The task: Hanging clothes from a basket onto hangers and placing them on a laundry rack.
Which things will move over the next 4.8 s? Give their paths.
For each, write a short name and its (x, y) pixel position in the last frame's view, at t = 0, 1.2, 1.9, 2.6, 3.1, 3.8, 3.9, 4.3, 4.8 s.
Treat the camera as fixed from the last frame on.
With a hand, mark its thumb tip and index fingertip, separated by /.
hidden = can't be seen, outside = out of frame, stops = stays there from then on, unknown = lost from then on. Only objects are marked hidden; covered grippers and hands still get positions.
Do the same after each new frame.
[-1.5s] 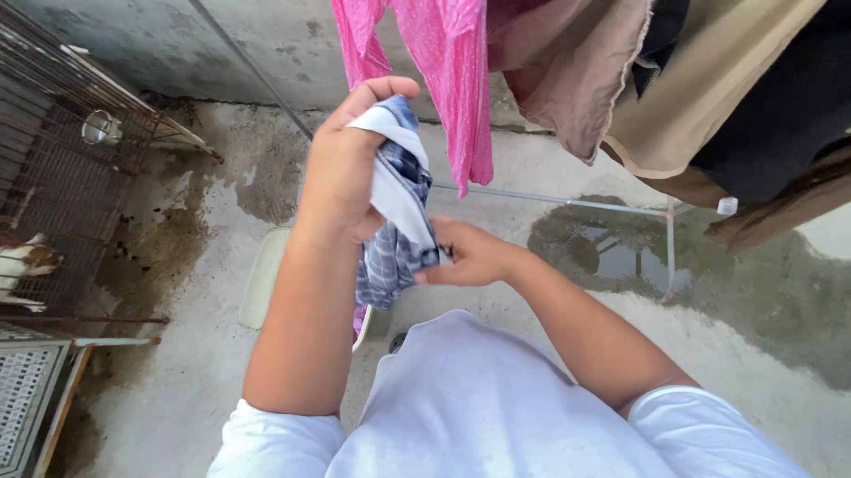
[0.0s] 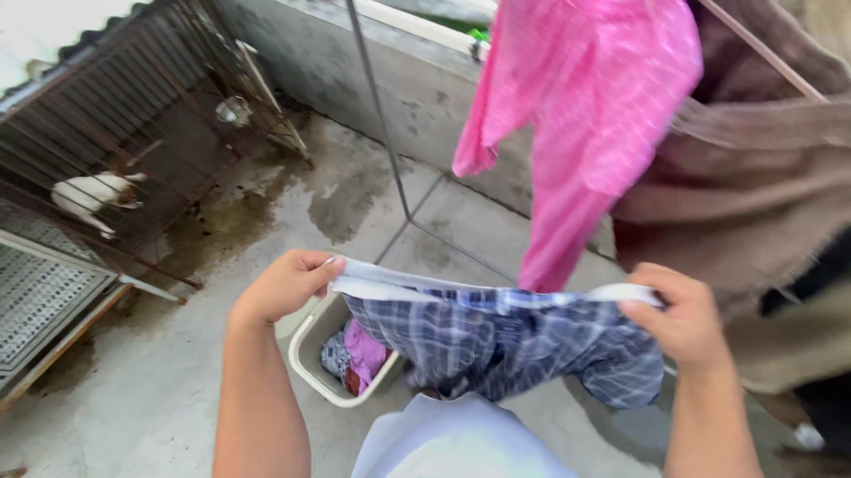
blue plaid garment with white collar: (492, 332) (339, 156) (364, 149) (403, 239) (469, 264) (579, 361) (594, 368) (650, 405) (685, 421)
grey plastic hanger: hidden outside outside (458, 108) (343, 96) (596, 269) (652, 318) (674, 378) (675, 385)
left hand: (342, 265)/(340, 280) (300, 155)/(317, 153) (309, 142)/(327, 146) (418, 171)/(420, 181) (379, 144)/(405, 164) (559, 295)/(550, 303) (574, 321)/(561, 314) (590, 360)/(570, 342) (592, 356)/(575, 342)
right hand: (619, 306)/(621, 301) outside/(367, 29) (386, 0)/(377, 26) (448, 212)/(452, 221) (571, 290)/(590, 310) (679, 426)/(697, 380) (701, 427)/(722, 384) (776, 416)/(759, 386) (841, 450)/outside

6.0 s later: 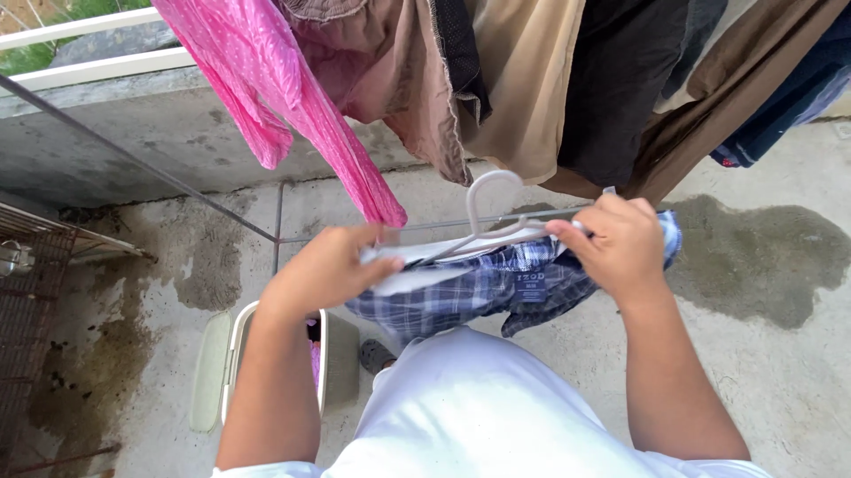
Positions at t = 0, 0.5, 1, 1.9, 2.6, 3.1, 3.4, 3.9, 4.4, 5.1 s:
blue plaid garment with white collar: (492, 285) (514, 270) (512, 265) (449, 284) (500, 279) (472, 248) (442, 245) (455, 277) (477, 322) (503, 304)
grey plastic hanger: (489, 239) (496, 222) (526, 187) (468, 240) (486, 230) (438, 190) (409, 194) (406, 210) (500, 268) (527, 260)
left hand: (401, 258)/(393, 240) (368, 205)/(364, 219) (363, 274)/(361, 256) (348, 211)/(353, 180) (451, 253)/(436, 233) (413, 209)/(396, 212) (378, 220)/(367, 204) (363, 222)/(357, 204) (475, 289)/(456, 252) (503, 262)/(476, 241)
right hand: (545, 233)/(576, 236) (552, 222)/(590, 227) (592, 193)/(630, 205) (507, 256)/(518, 254) (533, 233)/(538, 219) (597, 243)/(588, 245) (595, 221)/(600, 216) (610, 282)/(603, 277) (508, 267)/(484, 276) (571, 194)/(538, 211)

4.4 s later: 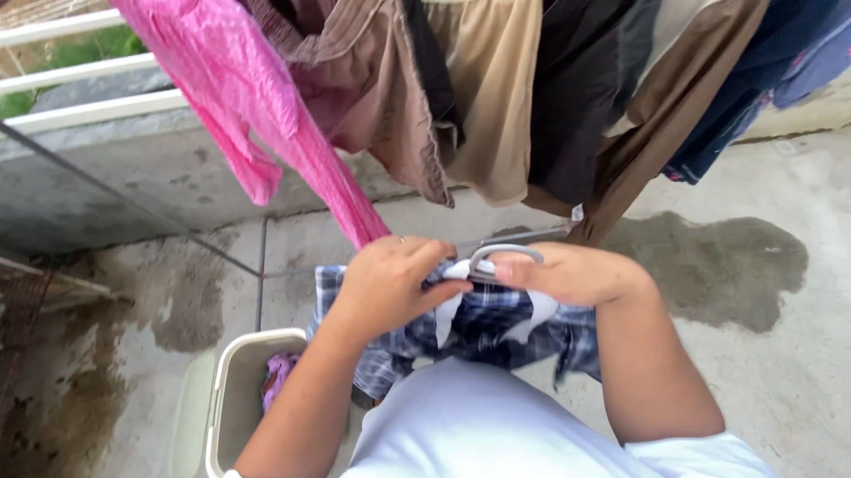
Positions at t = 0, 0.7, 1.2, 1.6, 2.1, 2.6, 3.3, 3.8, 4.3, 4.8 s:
blue plaid garment with white collar: (472, 323) (492, 305) (492, 312) (490, 307) (483, 296) (503, 267) (443, 271) (318, 309) (218, 315) (218, 222)
grey plastic hanger: (489, 270) (513, 262) (510, 271) (504, 267) (479, 235) (543, 201) (486, 197) (282, 254) (131, 201) outside
left hand: (467, 290)/(447, 256) (491, 264)/(464, 248) (484, 272)/(456, 243) (474, 274)/(446, 268) (452, 245)/(428, 229) (366, 274)/(347, 245) (298, 302)/(299, 294) (162, 389)/(198, 329) (112, 304)/(148, 266) (69, 67)/(96, 74)
right hand: (496, 268)/(474, 280) (548, 199)/(519, 218) (523, 224)/(512, 236) (521, 225)/(515, 230) (526, 253)/(541, 228) (586, 209)/(632, 205) (524, 200)/(566, 188) (338, 233)/(363, 194) (167, 181)/(164, 125) (241, 209)/(227, 180)

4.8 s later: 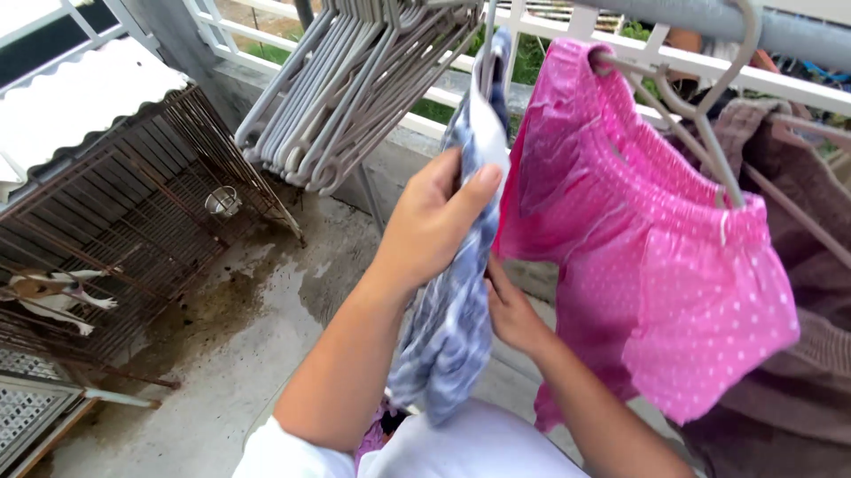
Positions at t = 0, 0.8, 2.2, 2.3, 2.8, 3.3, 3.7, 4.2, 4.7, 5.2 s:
blue plaid garment with white collar: (452, 279) (522, 205) (335, 335) stops
grey plastic hanger: (489, 46) (517, 17) hidden hidden hidden hidden hidden hidden hidden hidden
light pink patterned garment: (372, 436) (372, 436) (372, 436) (372, 436) (372, 436) (361, 432) (354, 439) (318, 439) (330, 405) (358, 398)
left hand: (494, 174)/(499, 176) (506, 117)/(511, 127) outside outside outside outside outside (310, 444)/(336, 448) (304, 407)/(326, 390) (288, 440)/(294, 418)
right hand: (480, 285)/(483, 246) (494, 288)/(497, 260) outside outside outside (345, 466)/(345, 449) (359, 435)/(360, 432) (300, 445)/(313, 433) (393, 424)/(389, 422) (443, 405)/(401, 365)

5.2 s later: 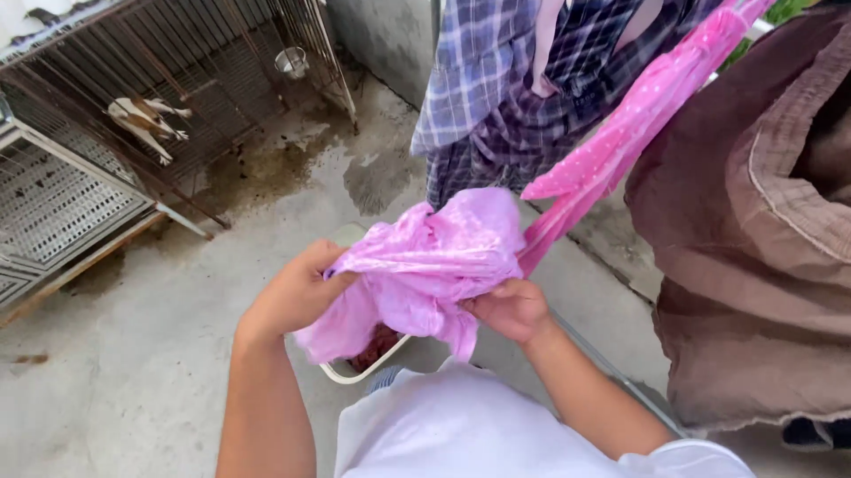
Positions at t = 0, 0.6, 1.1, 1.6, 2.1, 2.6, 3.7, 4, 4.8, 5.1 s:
light pink patterned garment: (419, 272) (415, 259) (454, 321) (481, 322) (403, 270) (419, 257) (469, 310) (465, 289) (404, 304) (377, 295)
left hand: (361, 282)/(366, 268) (271, 167)/(292, 156) (393, 262)/(392, 225) (442, 321)/(460, 311) (391, 172)/(427, 205) (348, 108)/(440, 161) (457, 352)/(453, 328) (418, 243)/(416, 238) (382, 266)/(384, 250) (383, 262)/(382, 265)
right hand: (496, 296)/(463, 256) (586, 271)/(566, 254) (571, 288)/(533, 247) (589, 279)/(552, 250) (542, 300)/(514, 288) (445, 328)/(444, 307) (514, 299)/(504, 271) (577, 299)/(567, 284) (508, 313)/(501, 318) (465, 276)/(464, 282)

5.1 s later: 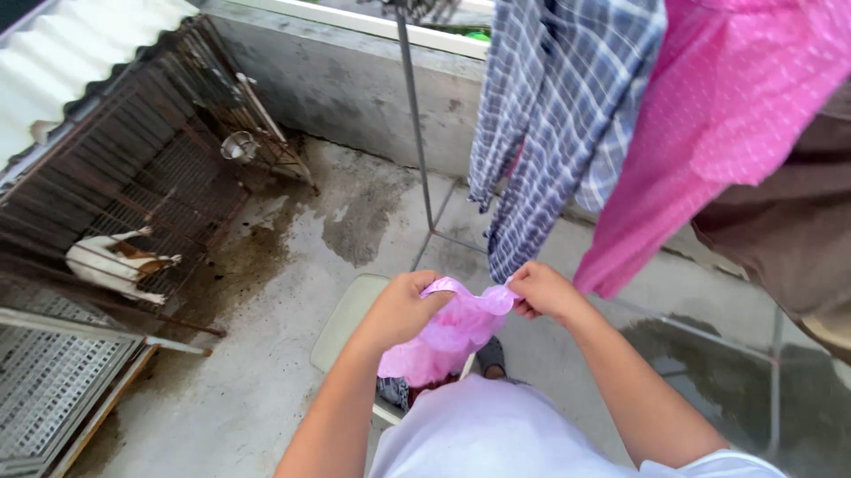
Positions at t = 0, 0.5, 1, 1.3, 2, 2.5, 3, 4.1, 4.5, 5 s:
light pink patterned garment: (445, 329) (438, 304) (462, 278) (462, 286) (431, 333) (450, 387) (575, 399) outside outside outside
grey plastic hanger: hidden hidden outside outside (493, 168) (497, 216) (615, 288) (813, 393) outside outside
left hand: (448, 297)/(445, 300) (447, 275)/(445, 283) (458, 266)/(457, 270) (458, 269)/(453, 276) (437, 278)/(414, 281) (487, 289)/(487, 309) (585, 324)/(597, 358) outside outside outside
right hand: (510, 280)/(510, 286) (457, 49)/(462, 60) (451, 34)/(459, 55) (470, 18)/(480, 43) (455, 261)/(470, 270) (481, 376)/(494, 370) (595, 380)/(599, 346) outside outside outside

